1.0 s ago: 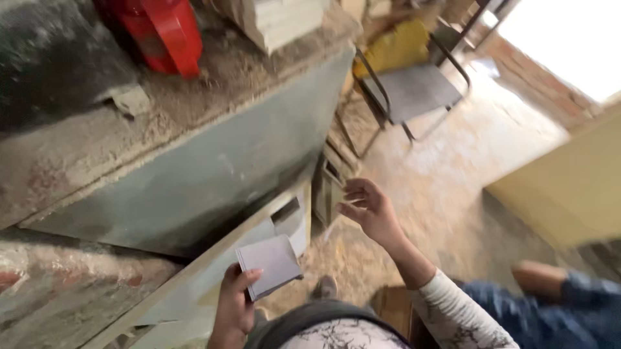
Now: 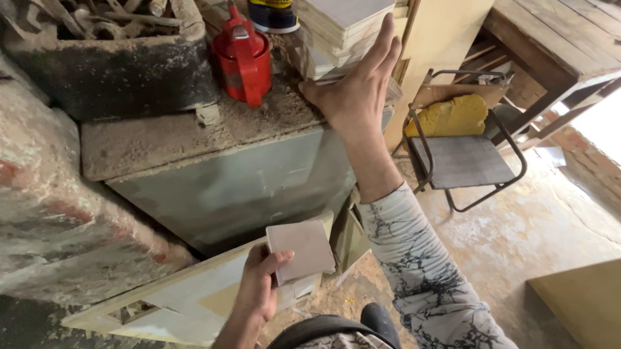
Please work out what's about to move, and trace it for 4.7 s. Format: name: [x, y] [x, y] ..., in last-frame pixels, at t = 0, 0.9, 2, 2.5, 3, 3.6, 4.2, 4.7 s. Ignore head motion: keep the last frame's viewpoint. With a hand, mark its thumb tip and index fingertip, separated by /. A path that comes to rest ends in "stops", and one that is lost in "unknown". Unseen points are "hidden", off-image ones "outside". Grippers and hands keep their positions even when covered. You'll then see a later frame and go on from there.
small stack of square plywood pieces: [301, 253] [303, 235] [337, 68] [329, 74] [330, 84] [330, 84] [330, 84] hidden
tall stack of square plywood pieces: [342, 35] [342, 38] [395, 14] [363, 14] [342, 18] [340, 29] hidden hidden
left hand: [286, 256]/[281, 245] [283, 237]/[281, 223] [326, 35]/[317, 42] [311, 43]/[289, 37] [332, 149]/[308, 120] [288, 249]/[290, 245] [353, 285]/[355, 277] [260, 303]/[266, 315]
right hand: [306, 84]/[394, 17] [324, 82]/[408, 28] [373, 41]/outside [334, 39]/outside [332, 50]/outside [417, 69]/[464, 53] [311, 282]/[308, 275] [247, 318]/[244, 302]

